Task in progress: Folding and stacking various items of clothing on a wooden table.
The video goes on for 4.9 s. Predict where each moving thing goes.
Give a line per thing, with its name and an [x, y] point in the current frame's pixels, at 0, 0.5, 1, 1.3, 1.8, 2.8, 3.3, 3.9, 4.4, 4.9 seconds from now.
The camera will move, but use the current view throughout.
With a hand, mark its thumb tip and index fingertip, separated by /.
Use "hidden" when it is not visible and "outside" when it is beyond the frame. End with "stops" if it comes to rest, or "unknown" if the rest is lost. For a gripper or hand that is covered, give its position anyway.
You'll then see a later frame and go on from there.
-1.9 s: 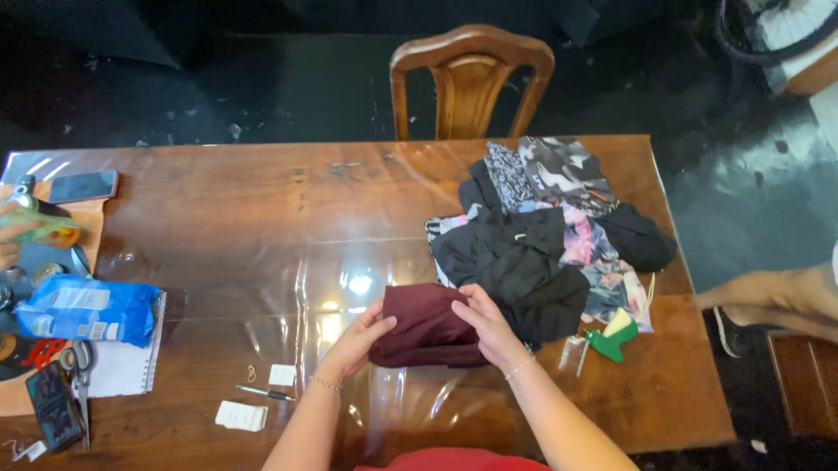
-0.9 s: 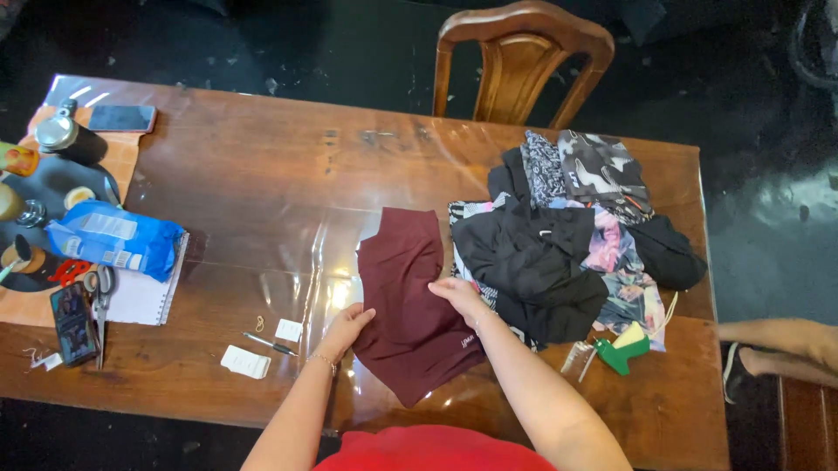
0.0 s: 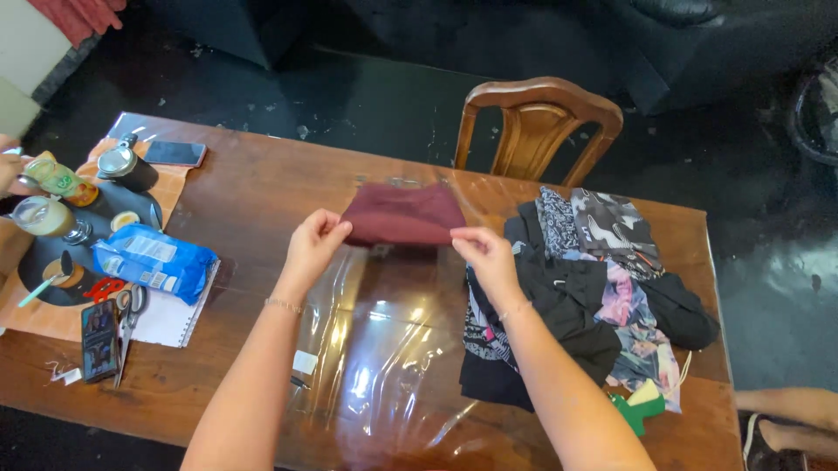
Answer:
maroon shorts: [403, 216] [398, 293] [401, 300] [400, 300] [390, 261] [366, 227] stops
black shorts with white logo: [557, 298] [557, 298] [557, 298] [557, 298] [557, 298] [525, 328] [524, 352] [500, 394] [496, 398] [501, 393]
left hand: [348, 230]/[341, 231] [363, 330]/[352, 340] [375, 313]/[361, 318] [372, 301]/[345, 292] [369, 243]/[362, 238] [514, 296]/[502, 296] [501, 343]/[499, 341] [513, 381]/[498, 341] [507, 371]/[510, 354] [508, 357]/[493, 344]
right hand: [450, 245]/[450, 234] [440, 340]/[434, 331] [436, 332]/[439, 324] [435, 341]/[434, 331] [450, 366]/[448, 353] [481, 389]/[475, 384] [541, 367]/[555, 349] [518, 346]/[510, 340] [514, 351]/[511, 353] [517, 330]/[534, 341]

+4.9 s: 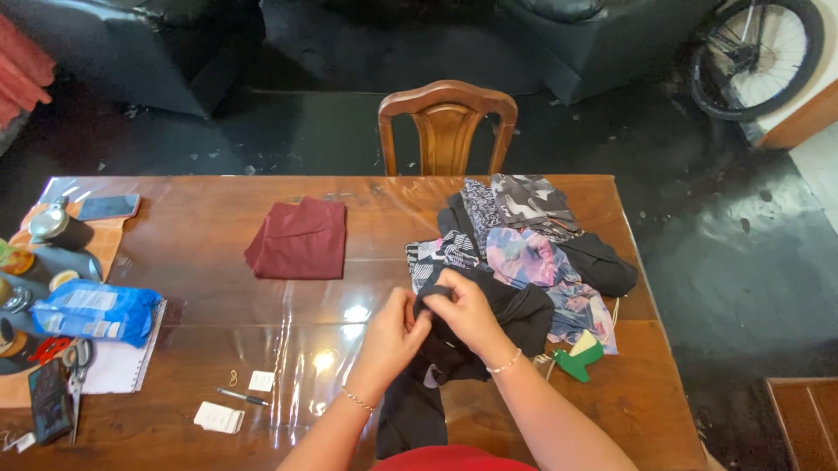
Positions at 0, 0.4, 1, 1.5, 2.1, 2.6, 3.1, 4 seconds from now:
black shorts with white logo: [426, 353] [426, 335] [443, 311] [420, 341] [425, 376] [417, 380] [387, 290] [397, 295]
left hand: [427, 320]/[415, 313] [381, 339]/[377, 332] [370, 282]/[395, 284] [380, 307]/[411, 306] [432, 323]/[450, 335] [358, 406]/[355, 386] [283, 325]/[279, 297] [271, 311]/[256, 308]
right hand: [429, 294]/[443, 299] [467, 270]/[479, 277] [504, 292]/[514, 278] [449, 341]/[438, 340] [426, 396]/[436, 400] [503, 402]/[506, 397] [511, 359]/[515, 318] [533, 263]/[533, 269]

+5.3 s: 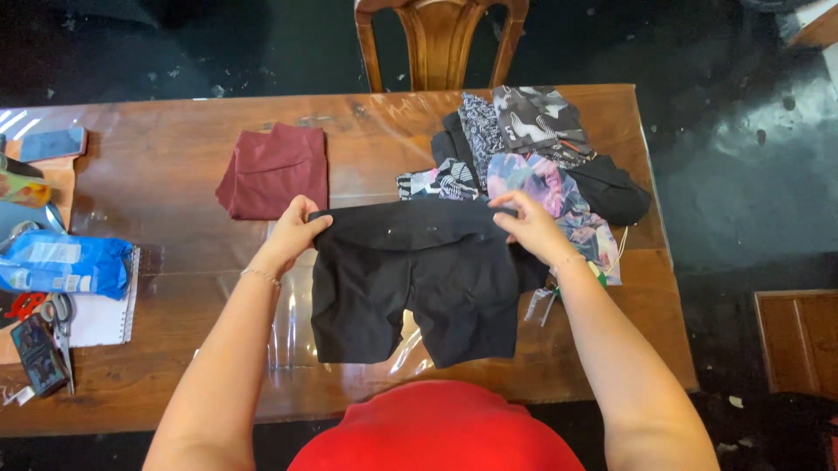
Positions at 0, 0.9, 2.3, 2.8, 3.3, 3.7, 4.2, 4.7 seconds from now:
black shorts with white logo: [414, 275] [427, 247] [453, 349] [432, 346] [418, 344] [422, 350] [455, 366] [434, 359]
left hand: [332, 217]/[318, 217] [343, 238]/[352, 214] unknown
right hand: [496, 217]/[493, 200] [465, 228]/[484, 222] [505, 393]/[509, 380] unknown

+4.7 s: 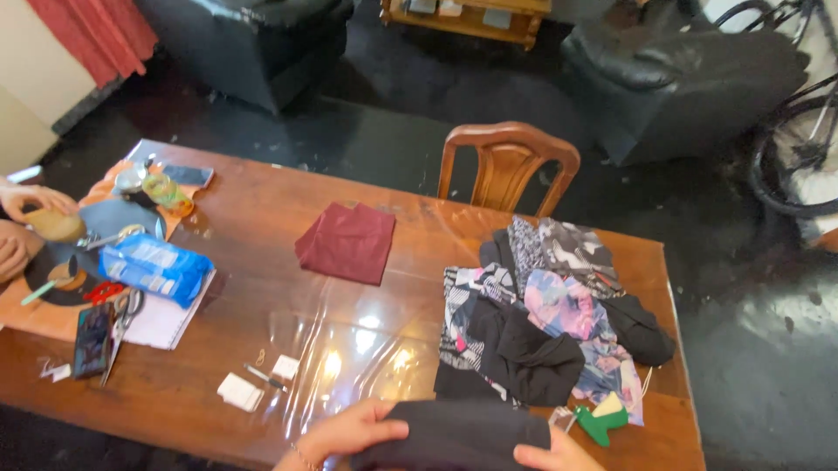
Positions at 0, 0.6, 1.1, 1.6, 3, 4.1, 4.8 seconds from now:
black shorts with white logo: [452, 436] [414, 344] [406, 371] [405, 387] [345, 239] stops
left hand: [407, 432]/[413, 434] [371, 311]/[364, 313] [357, 416]/[352, 411] [375, 386]/[349, 378] [357, 260]/[353, 234] [428, 451]/[435, 430] [436, 363]/[434, 348]
right hand: [515, 442]/[504, 420] [481, 333]/[481, 329] [453, 409]/[469, 415] [447, 403]/[468, 398] [380, 321]/[386, 308] [510, 366]/[522, 345] [560, 318]/[564, 309]

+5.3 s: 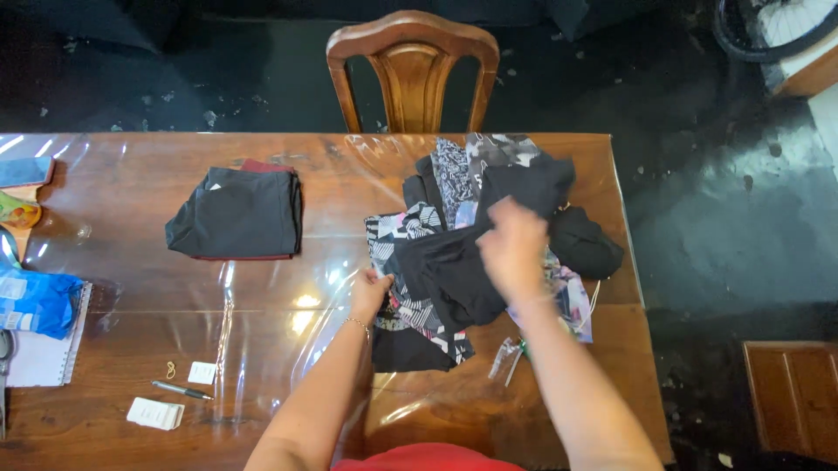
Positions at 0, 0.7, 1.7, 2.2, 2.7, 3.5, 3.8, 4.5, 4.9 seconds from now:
plain black garment: [482, 242] [466, 252] stops
pink, black and white geometric shorts: [409, 288] [389, 312] [379, 343] [361, 381] [367, 358] [349, 318] [381, 317] [382, 319] [359, 308]
left hand: [392, 277]/[380, 276] [331, 340]/[339, 343] [345, 349]/[350, 354] [333, 398]/[329, 381] [291, 345]/[304, 336] [187, 289]/[185, 297] [215, 299]/[203, 302] [242, 333]/[234, 347] [166, 304]/[157, 311]
right hand: [483, 236]/[489, 215] [442, 291]/[434, 282] [385, 331]/[403, 283] [363, 380]/[368, 386] [403, 376]/[410, 374] [462, 338]/[472, 331] [478, 338]/[450, 304] unknown

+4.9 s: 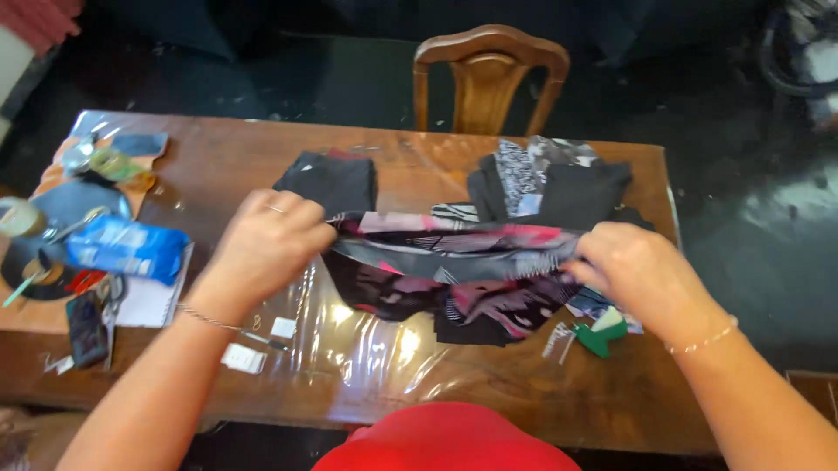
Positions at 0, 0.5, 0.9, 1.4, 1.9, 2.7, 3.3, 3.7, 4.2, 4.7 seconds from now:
pink, black and white geometric shorts: [452, 268] [467, 249] [472, 285] [463, 228] [482, 267] [480, 310] [462, 352] [472, 312] [460, 332] [472, 353]
left hand: [318, 239]/[313, 243] [311, 242]/[300, 239] [355, 210]/[338, 213] [466, 276]/[463, 245] [450, 207]/[420, 216] [412, 246]/[435, 252] [431, 336]/[432, 342] [399, 296]/[399, 307] [428, 330]/[408, 290] [461, 331]/[463, 321]
right hand: [567, 268]/[599, 267] [611, 273]/[638, 275] [586, 215]/[590, 198] [492, 258]/[487, 252] [502, 262]/[514, 257] [519, 305]/[507, 293] [498, 356]/[505, 346] [495, 340]/[518, 342] [522, 331]/[526, 329] [534, 378]/[540, 368]

